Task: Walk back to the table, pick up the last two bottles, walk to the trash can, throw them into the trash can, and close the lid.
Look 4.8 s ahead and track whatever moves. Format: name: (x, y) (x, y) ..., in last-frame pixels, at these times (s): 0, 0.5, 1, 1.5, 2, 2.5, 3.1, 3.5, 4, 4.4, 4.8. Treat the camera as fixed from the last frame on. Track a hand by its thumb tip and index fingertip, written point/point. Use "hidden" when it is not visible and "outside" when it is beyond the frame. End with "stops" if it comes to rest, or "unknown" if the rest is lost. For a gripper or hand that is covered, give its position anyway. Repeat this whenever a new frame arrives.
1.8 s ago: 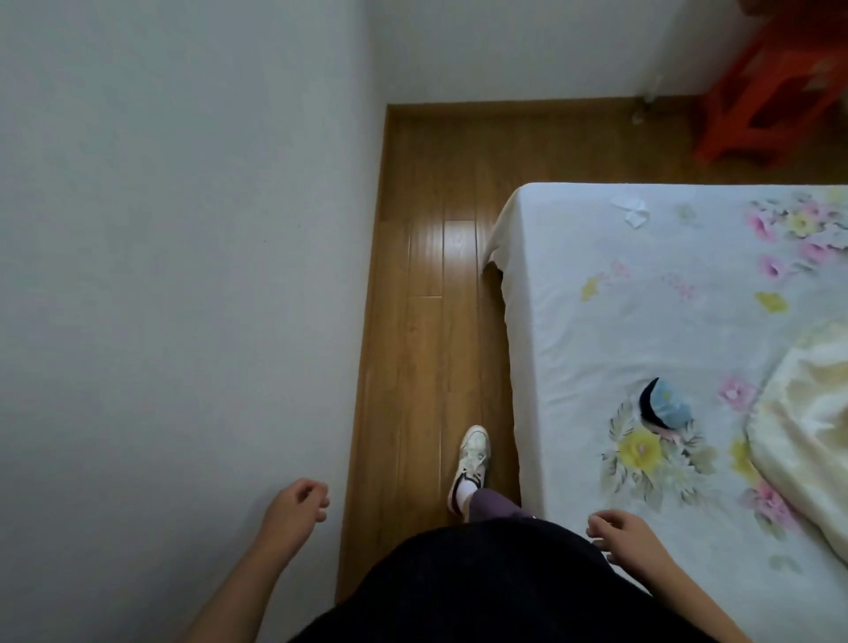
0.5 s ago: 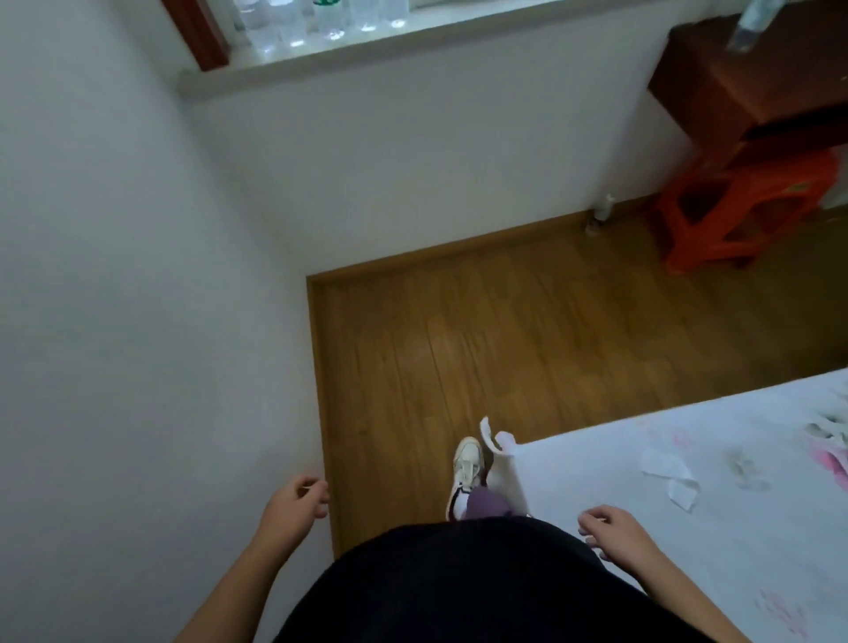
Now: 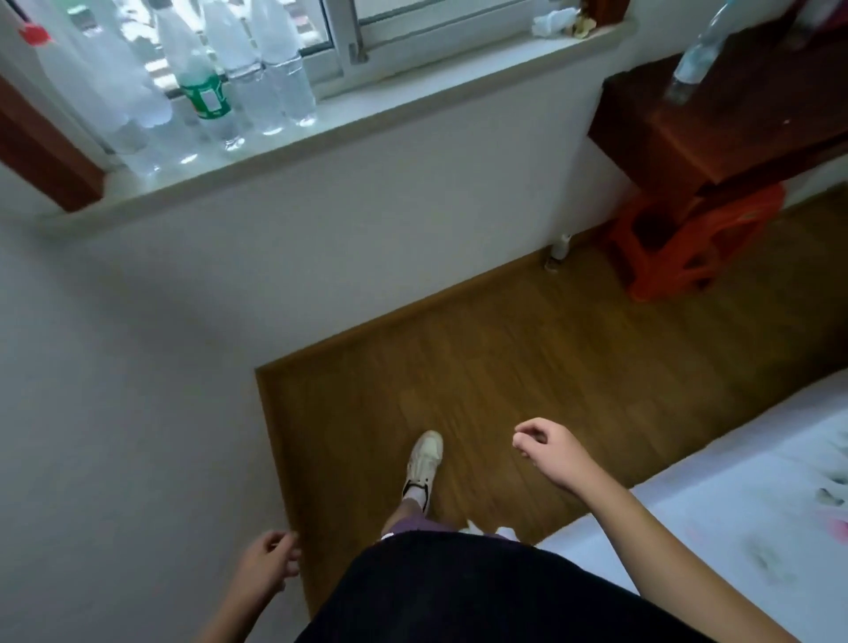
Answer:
clear plastic bottle with teal cap: (697, 60) (697, 60) (697, 60) (697, 60) (695, 61) (696, 52) (712, 67) (687, 85) (638, 282) (689, 443) (630, 498)
clear plastic bottle with white cap: hidden (818, 10) (818, 10) (818, 10) (818, 10) (818, 10) (813, 7) (748, 57) (665, 155) (613, 226) (520, 269)
left hand: (293, 538)/(298, 549) (458, 301)/(455, 312) (566, 242)/(564, 249) (655, 138)/(646, 142) (735, 50)/(698, 46) (743, 24)/(702, 35) (752, 51)/(725, 46) (727, 62)/(696, 64) (664, 248)/(630, 272) (696, 404)/(685, 452) (623, 463)/(625, 511)
right hand: (513, 437)/(512, 433) (624, 464)/(615, 465) (730, 366)/(722, 367) (838, 203)/(831, 209) outside outside outside (792, 31)/(785, 18) (717, 135)/(693, 122) (657, 219)/(631, 206) (552, 267)/(525, 259)

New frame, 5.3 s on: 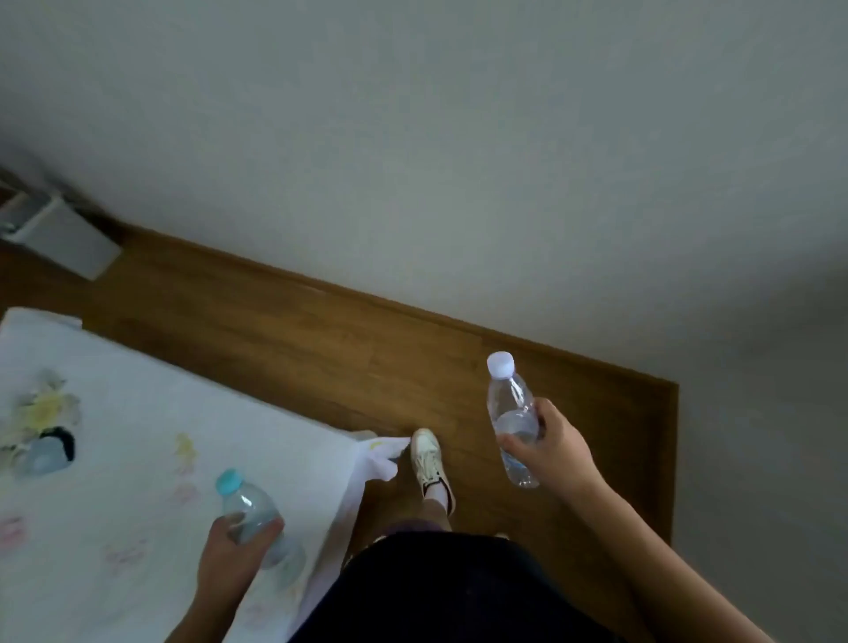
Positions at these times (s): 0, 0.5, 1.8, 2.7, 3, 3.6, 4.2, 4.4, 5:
clear plastic bottle with teal cap: (254, 517) (275, 290) (7, 259) outside outside outside outside outside outside
clear plastic bottle with white cap: (514, 422) (493, 298) (187, 177) outside outside outside outside outside outside
left hand: (293, 518)/(262, 525) (300, 312)/(279, 319) (76, 294)/(61, 325) outside outside outside outside outside outside
right hand: (497, 438)/(517, 411) (479, 306)/(496, 295) (185, 186)/(195, 178) outside outside outside outside outside outside

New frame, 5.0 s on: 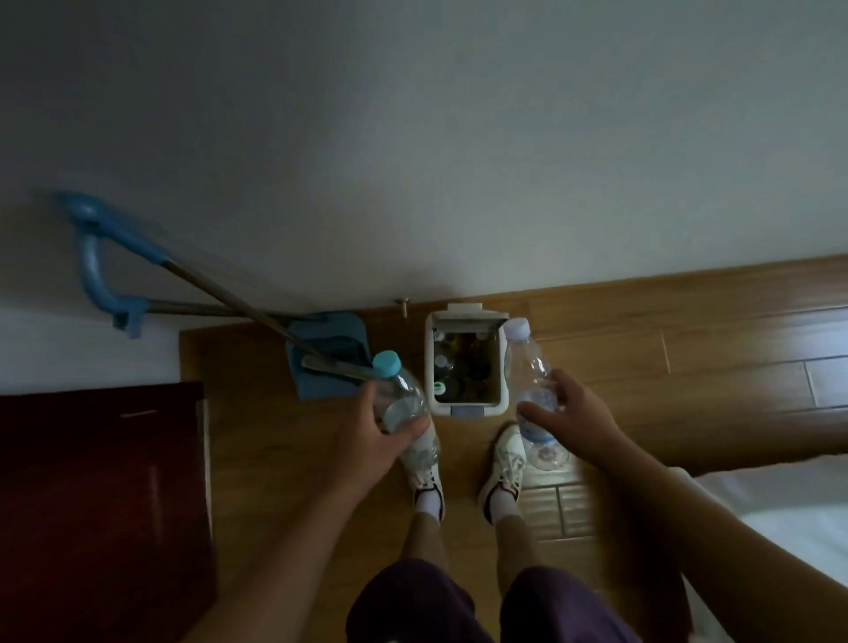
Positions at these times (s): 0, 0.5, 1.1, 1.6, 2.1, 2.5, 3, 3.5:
clear plastic bottle with teal cap: (404, 414) (462, 346) (460, 345) (460, 345) (460, 345) (460, 345) hidden hidden
clear plastic bottle with white cap: (534, 394) (503, 356) (485, 361) (459, 357) (459, 360) (460, 367) (460, 367) hidden
gray trash can lid: (468, 320) (468, 320) (468, 320) (468, 320) (468, 320) (464, 321) (463, 343) (464, 360)
left hand: (427, 416)/(394, 375) (470, 363)/(450, 346) (414, 389)/(413, 389) (409, 395)/(407, 397) (401, 394)/(399, 396) (405, 375)/(404, 381) (388, 402)/(386, 407) (382, 420)/(382, 422)
right hand: (517, 407)/(535, 383) (494, 372)/(502, 358) (476, 382)/(489, 358) (456, 377)/(469, 356) (471, 381)/(477, 367) (477, 330)/(475, 311) (468, 364)/(468, 354) (463, 423)/(463, 391)

